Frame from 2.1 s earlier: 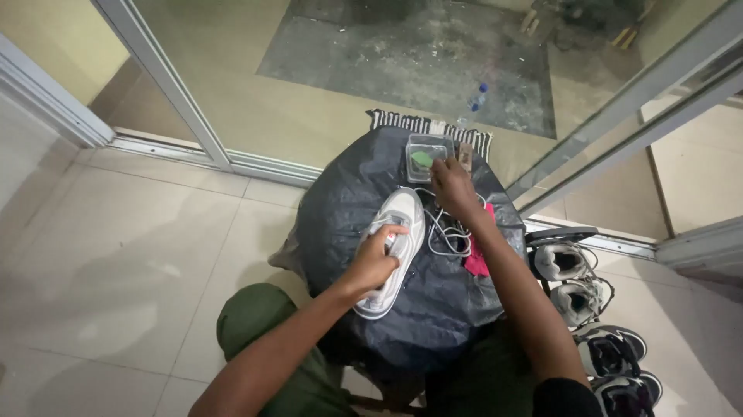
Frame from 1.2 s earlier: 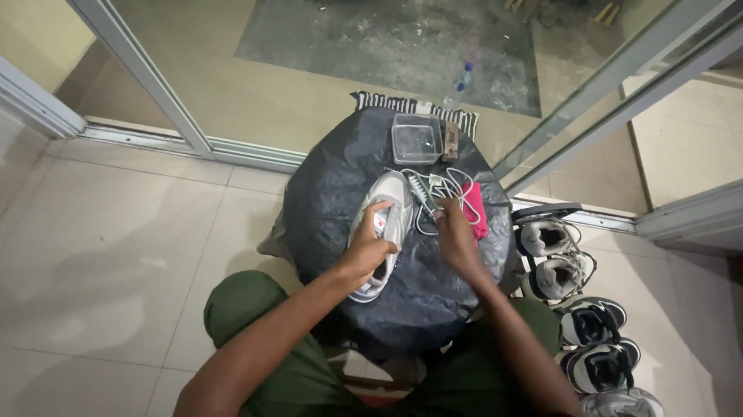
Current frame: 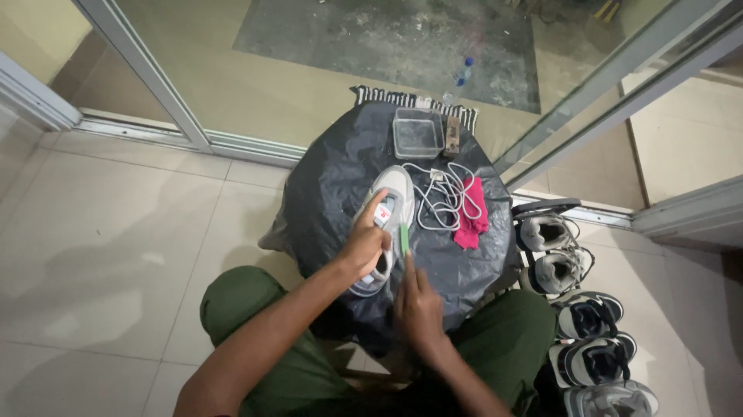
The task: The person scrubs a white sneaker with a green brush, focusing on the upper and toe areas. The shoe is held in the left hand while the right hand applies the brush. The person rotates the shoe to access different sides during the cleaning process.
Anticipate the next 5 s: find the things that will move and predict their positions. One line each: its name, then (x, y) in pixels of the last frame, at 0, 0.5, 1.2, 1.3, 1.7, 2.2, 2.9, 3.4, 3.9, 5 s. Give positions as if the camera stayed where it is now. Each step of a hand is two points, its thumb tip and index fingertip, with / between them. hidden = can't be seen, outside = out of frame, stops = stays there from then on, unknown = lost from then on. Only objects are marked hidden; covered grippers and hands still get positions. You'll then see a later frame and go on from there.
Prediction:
green scrub brush: (406, 250) (406, 241) (404, 247) (405, 241) (410, 227) (409, 223) (403, 254) (403, 251) (404, 239) (402, 261)
left hand: (394, 251)/(385, 184) (393, 247)/(382, 183) (389, 246)/(380, 190) (387, 236)/(380, 189) (395, 245)/(382, 191) (385, 247)/(383, 194) (394, 258)/(382, 194) (394, 257)/(383, 194) (395, 253)/(384, 189) (391, 250)/(382, 186)
right hand: (403, 284)/(405, 254) (403, 275)/(403, 245) (402, 285)/(403, 255) (405, 275)/(405, 244) (406, 264)/(409, 234) (408, 251)/(410, 223) (396, 291)/(398, 259) (395, 289)/(400, 256) (400, 274)/(401, 245) (396, 302)/(400, 267)

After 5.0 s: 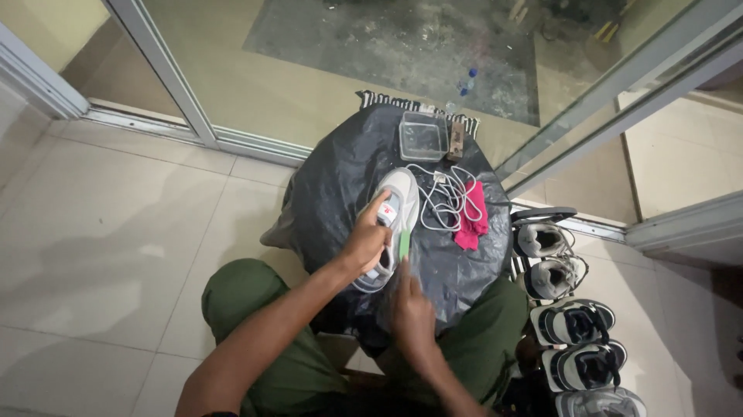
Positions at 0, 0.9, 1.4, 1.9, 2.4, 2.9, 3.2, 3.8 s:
white and gray sneaker: (388, 228) (392, 226) (397, 226) (401, 226) (403, 225) (401, 225) stops
green scrub brush: (404, 256) (418, 216) (413, 233) (412, 254) (406, 267) (407, 263) (415, 222) (414, 219)
right hand: (397, 296)/(403, 262) (410, 252)/(418, 218) (404, 274)/(414, 238) (407, 294)/(415, 255) (404, 311)/(410, 272) (401, 305)/(412, 264) (406, 258)/(416, 224) (408, 256)/(417, 222)

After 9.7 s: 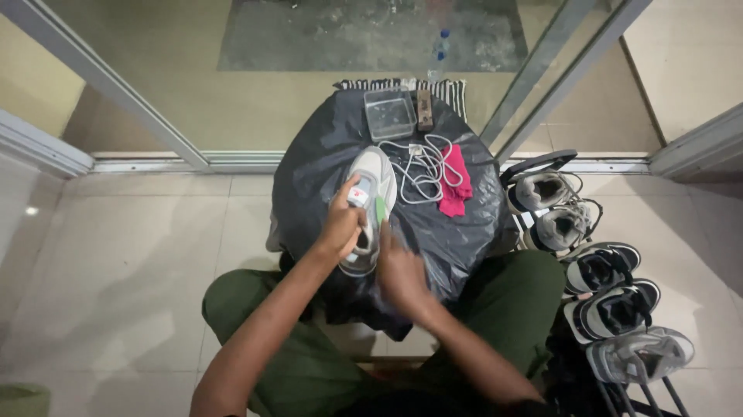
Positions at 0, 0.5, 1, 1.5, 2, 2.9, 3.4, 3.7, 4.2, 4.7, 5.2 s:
green scrub brush: (382, 220) (379, 224) (387, 223) (394, 203) (377, 179) (397, 104) (410, 113) (390, 195) (385, 178) (392, 189) (387, 221)
right hand: (382, 266)/(386, 222) (383, 267)/(381, 226) (393, 264)/(389, 224) (400, 242)/(397, 202) (394, 205)/(381, 181) (411, 122)/(398, 106) (418, 129)/(413, 123) (403, 223)/(396, 199) (392, 204)/(386, 179) (398, 227)/(394, 190) (394, 256)/(389, 221)

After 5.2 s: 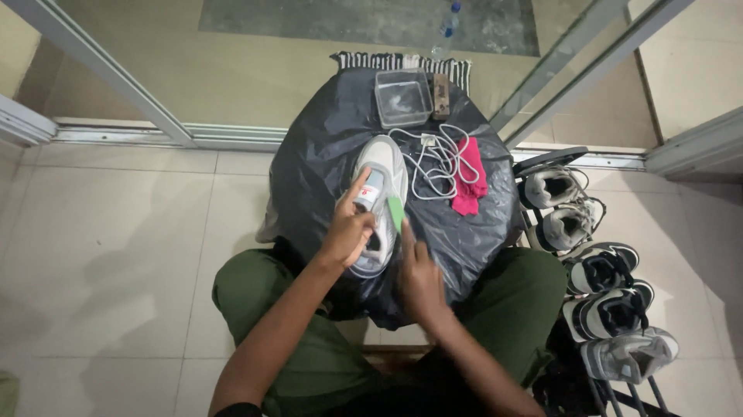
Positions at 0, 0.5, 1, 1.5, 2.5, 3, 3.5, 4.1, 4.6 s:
white and gray sneaker: (376, 205) (375, 206) (377, 208) (380, 208) (359, 203) stops
green scrub brush: (401, 224) (406, 219) (411, 254) (428, 262) (380, 270) (379, 278) (393, 175) (386, 153) (385, 213)
left hand: (377, 225)/(366, 167) (374, 225)/(367, 167) (378, 220)/(371, 169) (404, 260)/(377, 244) (341, 223)/(332, 250) (339, 226)/(341, 250) (339, 227)/(340, 251) (339, 220)/(341, 249) (339, 226)/(344, 246)
right hand: (406, 261)/(403, 224) (411, 256)/(409, 220) (419, 296)/(416, 257) (441, 273)/(431, 257) (388, 299)/(383, 274) (385, 308)/(375, 282) (397, 208)/(390, 176) (398, 181)/(387, 151) (399, 252)/(387, 215)

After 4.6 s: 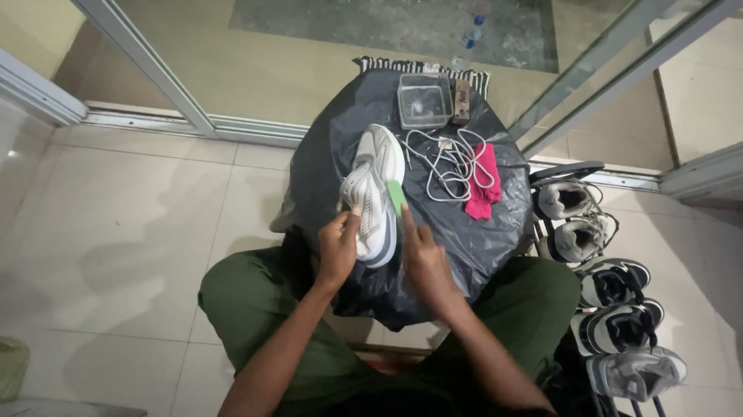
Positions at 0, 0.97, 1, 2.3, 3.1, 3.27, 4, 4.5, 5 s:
green scrub brush: (401, 206) (401, 163) (402, 155) (406, 201) (405, 193) (410, 151) (407, 146) (402, 190) (406, 195)
right hand: (412, 245)/(403, 208) (406, 199)/(402, 163) (407, 189)/(402, 155) (412, 243)/(409, 203) (415, 235)/(405, 193) (415, 195)/(411, 152) (409, 179)/(410, 144) (410, 231)/(406, 190) (410, 246)/(407, 196)

